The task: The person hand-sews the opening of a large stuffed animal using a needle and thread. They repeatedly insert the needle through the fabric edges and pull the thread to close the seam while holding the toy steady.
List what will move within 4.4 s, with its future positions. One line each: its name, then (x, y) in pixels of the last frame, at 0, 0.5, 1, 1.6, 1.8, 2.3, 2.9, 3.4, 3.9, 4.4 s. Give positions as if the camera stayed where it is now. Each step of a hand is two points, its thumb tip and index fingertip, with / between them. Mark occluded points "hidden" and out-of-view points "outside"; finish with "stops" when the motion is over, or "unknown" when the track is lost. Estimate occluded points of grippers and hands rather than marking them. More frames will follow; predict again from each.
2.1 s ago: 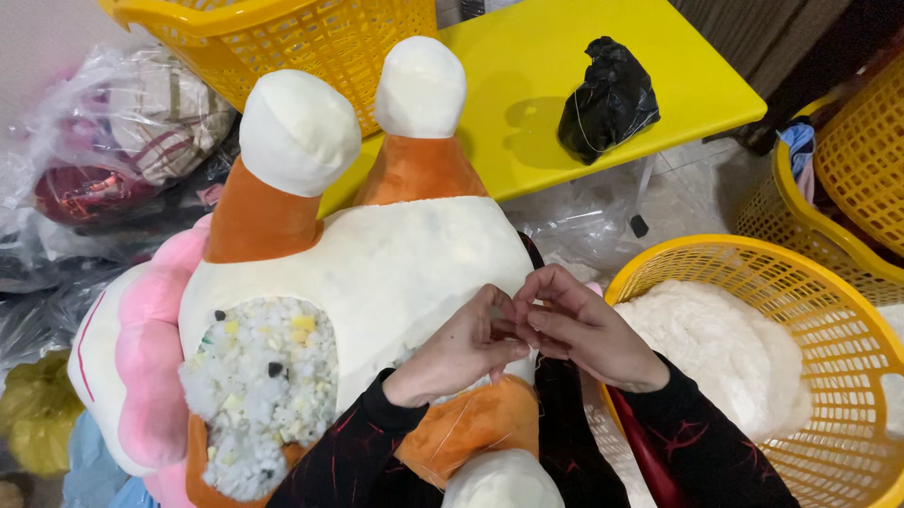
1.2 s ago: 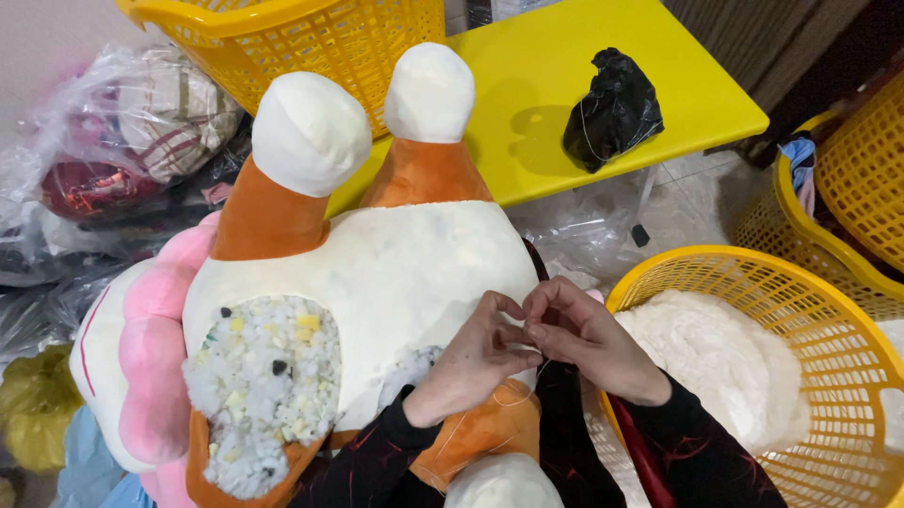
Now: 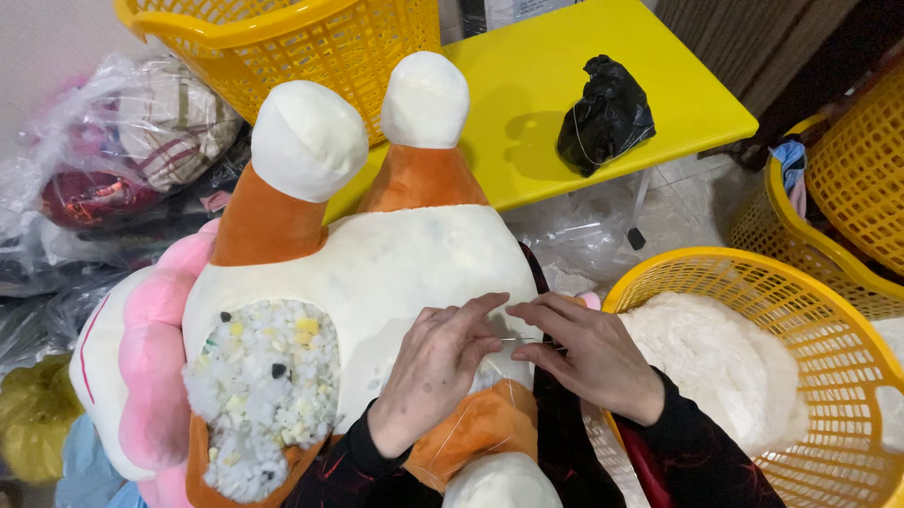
sewing needle with white thread: (514, 340) (548, 325) (540, 316) (530, 310) (528, 319) (484, 338) (544, 289) (561, 314) (486, 354) (488, 354)
left hand: (492, 341)/(506, 297) (540, 356)/(555, 323) (521, 334)/(525, 331) (469, 333)/(471, 341) (460, 336)/(463, 341) (466, 350)/(466, 353) (461, 413)/(459, 408) (467, 369)/(465, 355) (468, 356)/(459, 342) (466, 354)/(464, 342)
right hand: (521, 354)/(519, 317) (559, 312)/(547, 309) (550, 309)/(537, 313) (552, 289)/(538, 296) (546, 294)/(531, 295) (505, 331)/(499, 331) (567, 276)/(560, 277) (577, 325)/(569, 324) (502, 350)/(499, 346) (512, 348)/(500, 347)

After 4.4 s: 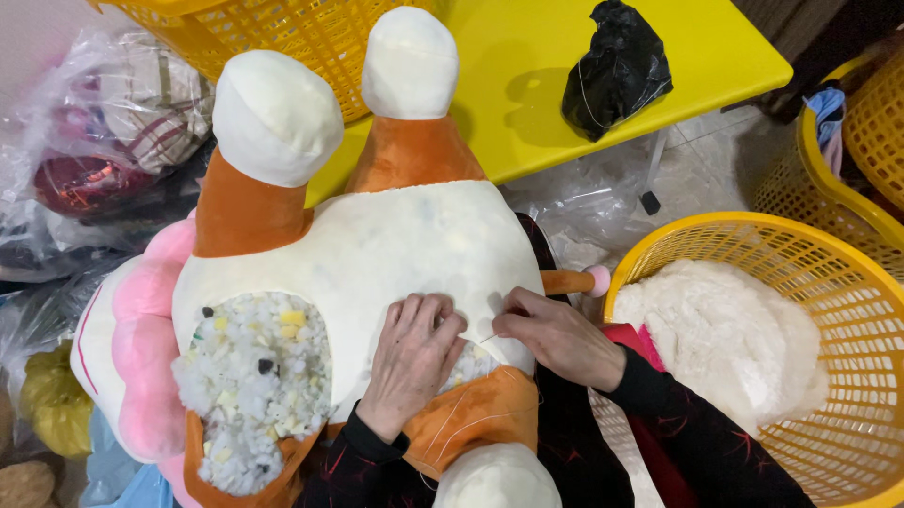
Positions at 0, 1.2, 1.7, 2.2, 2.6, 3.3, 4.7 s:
sewing needle with white thread: (486, 339) (486, 336) (486, 336) (482, 339) (477, 342) (478, 355) (722, 174)
left hand: (461, 340)/(459, 328) (469, 341)/(466, 336) (466, 341)/(465, 338) (466, 343)/(464, 336) (449, 365)/(459, 348) (475, 372)/(464, 312) (255, 403)/(251, 390)
right hand: (511, 332)/(499, 331) (517, 335)/(501, 330) (520, 333)/(498, 328) (510, 335)/(496, 331) (493, 337)/(490, 332) (498, 348)/(491, 346) (713, 179)/(703, 182)

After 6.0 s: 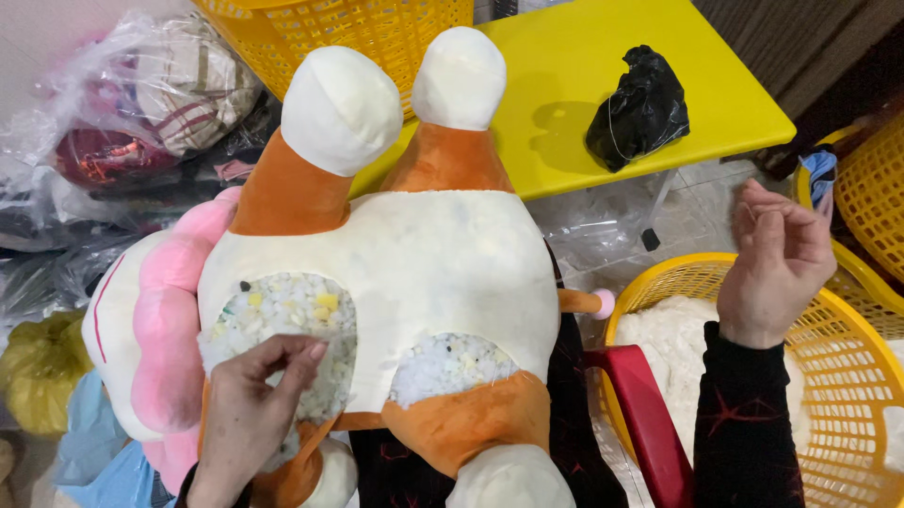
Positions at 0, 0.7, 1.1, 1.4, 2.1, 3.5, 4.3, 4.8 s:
sewing needle with white thread: (756, 206) (489, 372) (489, 380) (482, 381) (473, 384) (459, 400) (739, 266) (687, 215)
left hand: (319, 353)/(322, 348) (462, 389)/(464, 387) (473, 402)/(468, 398) (464, 404)/(461, 400) (459, 401)/(456, 399) (455, 410)/(458, 403) (374, 504)/(369, 495) (355, 505)/outside
right hand: (765, 207)/(761, 209) (508, 367)/(499, 362) (503, 370)/(501, 369) (509, 368)/(495, 367) (503, 376)/(488, 371) (507, 372)/(494, 351) (767, 263)/(741, 271) (688, 226)/(676, 227)

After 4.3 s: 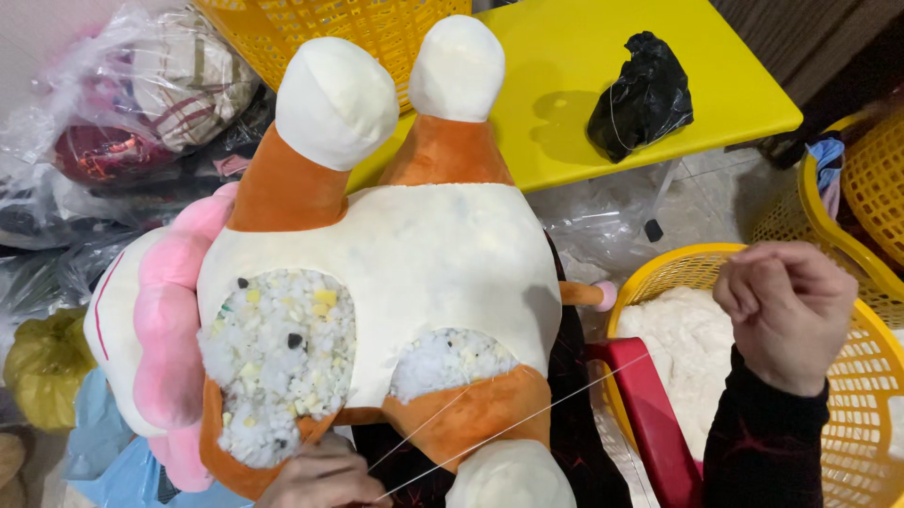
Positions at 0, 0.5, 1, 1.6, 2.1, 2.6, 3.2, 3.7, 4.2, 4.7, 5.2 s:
sewing needle with white thread: (737, 260) (686, 207) (630, 243) (557, 293) (544, 314) (555, 297) (538, 316) (503, 334) (512, 323) (500, 325) (498, 317)
left hand: (371, 501)/(366, 492) (355, 501)/(359, 504) outside/(365, 502) (434, 409)/(429, 346) (435, 373)/(432, 354) (452, 334)/(422, 308) (465, 344)/(464, 320) (465, 330)/(473, 316) (467, 335)/(470, 324) (468, 326)/(475, 313) (473, 325)/(470, 305)
right hand: (766, 257)/(739, 265) (686, 219)/(675, 220) (632, 250)/(631, 227) (583, 305)/(571, 288) (569, 326)/(555, 308) (570, 316)/(571, 301) (555, 318)/(549, 308) (523, 334)/(518, 328) (528, 320)/(525, 314) (524, 323)/(513, 318) (524, 322)/(513, 313)

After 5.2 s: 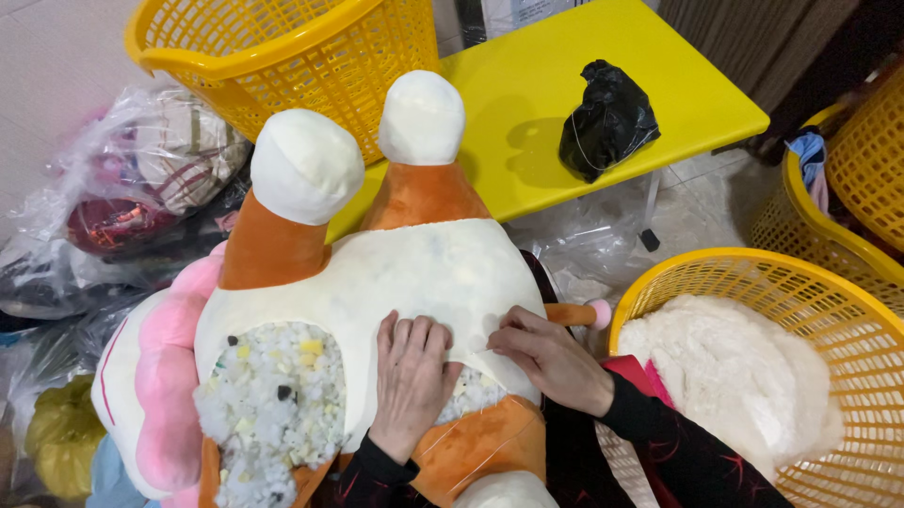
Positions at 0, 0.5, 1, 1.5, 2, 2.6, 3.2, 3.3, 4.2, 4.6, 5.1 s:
sewing needle with white thread: (479, 351) (481, 363) (479, 363) (479, 362) (476, 361) (466, 368) (408, 382) (420, 363) (651, 192) (650, 190) (682, 145)
left hand: (456, 361)/(450, 342) (455, 370)/(462, 359) (456, 369)/(461, 360) (457, 370)/(462, 361) (455, 369)/(460, 362) (450, 393)/(449, 382) (411, 393)/(389, 349) (459, 396)/(453, 358) (322, 490)/(317, 481) (338, 507)/outside (308, 461)/(306, 465)
right hand: (504, 354)/(493, 346) (505, 360)/(496, 354) (511, 360)/(491, 355) (512, 361)/(492, 354) (509, 365)/(490, 356) (486, 375)/(480, 363) (426, 374)/(418, 373) (447, 345)/(433, 347) (692, 197)/(681, 195) (683, 200)/(674, 198) (675, 163)/(667, 168)

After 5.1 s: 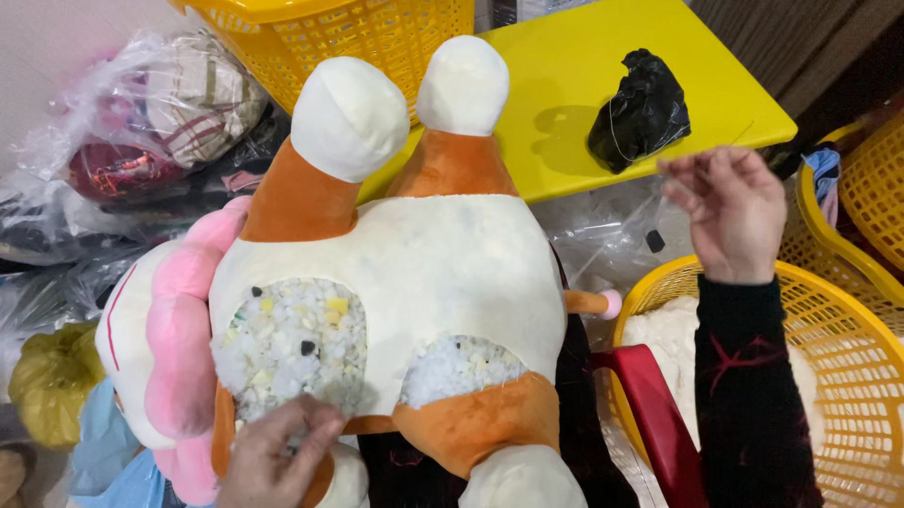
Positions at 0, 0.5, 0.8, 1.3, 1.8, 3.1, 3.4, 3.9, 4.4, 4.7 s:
sewing needle with white thread: (739, 137) (515, 331) (476, 385) (465, 392) (465, 391) (457, 409) (483, 374) (767, 284) (828, 243) (854, 225)
left hand: (334, 420)/(330, 425) (443, 401)/(451, 393) (451, 405)/(450, 397) (452, 410)/(448, 408) (454, 408)/(448, 406) (455, 411)/(452, 402) (466, 386)/(467, 370) (480, 457)/(475, 453) (370, 442)/(367, 444) (344, 438)/(345, 435)
right hand: (728, 154)/(719, 159) (532, 335)/(524, 329) (487, 378)/(485, 371) (496, 381)/(476, 379) (503, 376)/(480, 378) (487, 391)/(476, 373) (483, 388)/(467, 384) (813, 293)/(792, 287) (896, 247)/(871, 242) (847, 253)/(836, 249)

